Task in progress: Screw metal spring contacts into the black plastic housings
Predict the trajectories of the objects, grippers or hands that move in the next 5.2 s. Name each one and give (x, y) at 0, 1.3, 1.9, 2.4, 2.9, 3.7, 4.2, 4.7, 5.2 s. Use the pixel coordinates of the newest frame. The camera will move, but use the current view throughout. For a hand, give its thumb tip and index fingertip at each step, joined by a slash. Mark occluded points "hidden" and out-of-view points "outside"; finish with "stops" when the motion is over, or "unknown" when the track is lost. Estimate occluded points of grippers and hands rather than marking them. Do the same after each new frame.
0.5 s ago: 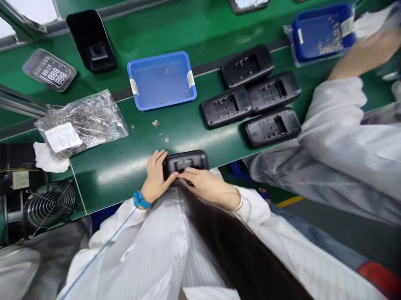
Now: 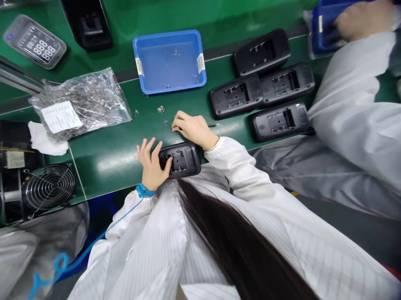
black plastic housing: (179, 161) (185, 158) (185, 158) (186, 158) (187, 157) (189, 158) (187, 158) (187, 159) (125, 114)
small black screwdriver: (207, 126) (194, 177) (193, 178) (195, 178) (204, 150) (187, 142) (191, 137) (194, 134) (196, 132)
left hand: (172, 158)/(163, 143) (186, 152)/(184, 152) (188, 151)/(186, 150) (191, 152)/(193, 139) (192, 154)/(197, 135) (191, 152)/(197, 135) (190, 152)/(197, 136) (195, 167)/(194, 138) (127, 131)/(119, 121)
right hand: (174, 127)/(175, 127) (188, 169)/(185, 169) (189, 170)/(185, 169) (190, 171)/(188, 170) (234, 123)/(201, 141) (212, 112)/(184, 114) unknown

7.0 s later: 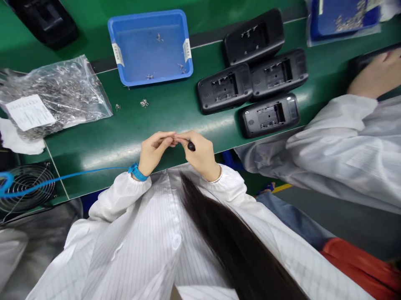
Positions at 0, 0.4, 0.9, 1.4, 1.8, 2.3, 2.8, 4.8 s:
black plastic housing: (270, 115) (270, 115) (270, 115) (174, 154) (165, 153) (163, 154) (167, 152) (163, 155)
small black screwdriver: (191, 146) (202, 148) (243, 132) hidden hidden hidden hidden hidden
metal spring contact: (175, 137) (186, 142) (181, 143) (170, 156) hidden hidden hidden hidden
left hand: (174, 139)/(176, 139) (187, 149)/(182, 143) (182, 143)/(178, 145) (170, 157)/(167, 157) (163, 148)/(161, 149) (160, 147)/(161, 142) (167, 148)/(170, 126) (170, 168)/(167, 147)
right hand: (179, 140)/(175, 139) (188, 141)/(188, 145) (223, 128)/(227, 126) (168, 178)/(166, 162) (158, 178)/(154, 163) (157, 178)/(152, 163) unknown

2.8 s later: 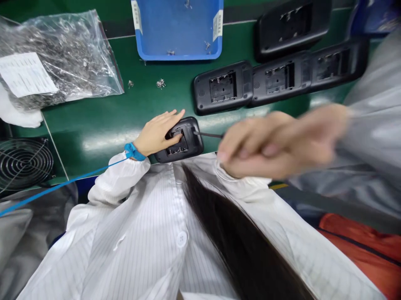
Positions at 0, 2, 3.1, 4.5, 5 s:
black plastic housing: (179, 140) (175, 143) outside stops
black plastic housing: (222, 88) (222, 88) (222, 88) (177, 129) (176, 127)
small black screwdriver: hidden hidden (213, 141) (194, 48) (192, 144)
left hand: (181, 136)/(186, 112) (182, 158)/(183, 134) (134, 19)/(118, 23) (164, 121)/(160, 100) (173, 140)/(170, 141)

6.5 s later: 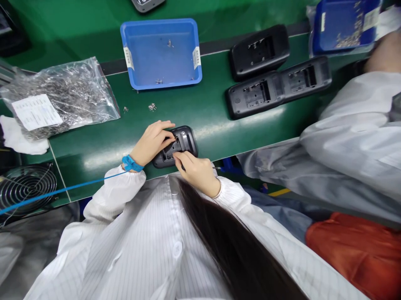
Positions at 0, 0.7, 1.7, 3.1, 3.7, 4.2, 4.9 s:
black plastic housing: (175, 147) (175, 146) (175, 147) (176, 148) (176, 154) (177, 150) (54, 8)
small black screwdriver: (184, 166) (185, 166) (184, 166) (174, 130) (195, 144) (207, 153) (208, 146)
left hand: (173, 140)/(173, 138) (175, 142)/(174, 139) (172, 139)/(170, 139) (174, 142)/(177, 122) (177, 145)/(181, 126) (180, 159)/(176, 133) outside
right hand: (177, 158)/(174, 155) (178, 159)/(175, 155) (177, 159)/(173, 156) (188, 80)/(176, 90) unknown

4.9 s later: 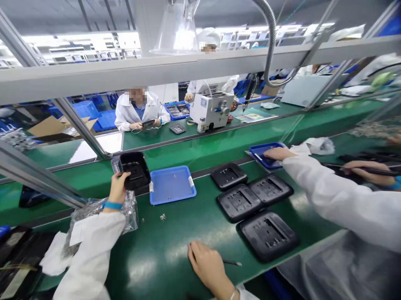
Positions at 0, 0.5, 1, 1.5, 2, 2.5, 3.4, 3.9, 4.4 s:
black plastic housing: (132, 170) (145, 161) (136, 163) stops
black plastic housing: (268, 235) (268, 235) (276, 234) (180, 299) (180, 275) (165, 267) (185, 263) (186, 261) (186, 259)
small black screwdriver: (226, 262) (230, 266) (209, 243) (190, 223) hidden hidden hidden hidden hidden
metal spring contact: (143, 220) (143, 220) (143, 220) (143, 220) (150, 244) (163, 288) (185, 260) hidden hidden
left hand: (131, 169)/(126, 168) (153, 163)/(140, 152) (184, 287)/(183, 261) (176, 286)/(172, 253) (179, 265)/(175, 241) (168, 293)/(178, 295) (183, 259)/(183, 259) (184, 252)/(184, 250) (184, 248)/(184, 247)
right hand: (194, 245)/(193, 252) (193, 243)/(194, 251) (274, 249)/(275, 244) (184, 222)/(181, 218) (149, 222)/(148, 219) (180, 284)/(166, 290) (193, 296)/(186, 284) (191, 291)/(185, 281) (191, 290)/(185, 279)

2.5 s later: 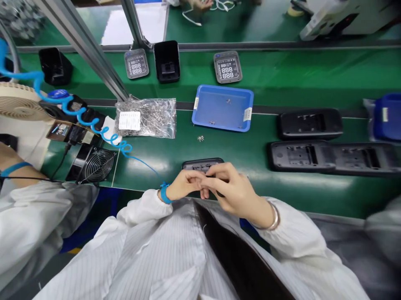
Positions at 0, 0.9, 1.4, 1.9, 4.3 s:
black plastic housing: (203, 169) (210, 172) (211, 171) stops
metal spring contact: (202, 181) (211, 170) hidden hidden hidden
left hand: (204, 185)/(206, 188) (209, 169)/(208, 169) (212, 165)/(212, 164) (213, 163)/(212, 162) (217, 166)/(225, 151)
right hand: (216, 184)/(201, 182) (210, 191)/(205, 183) stops

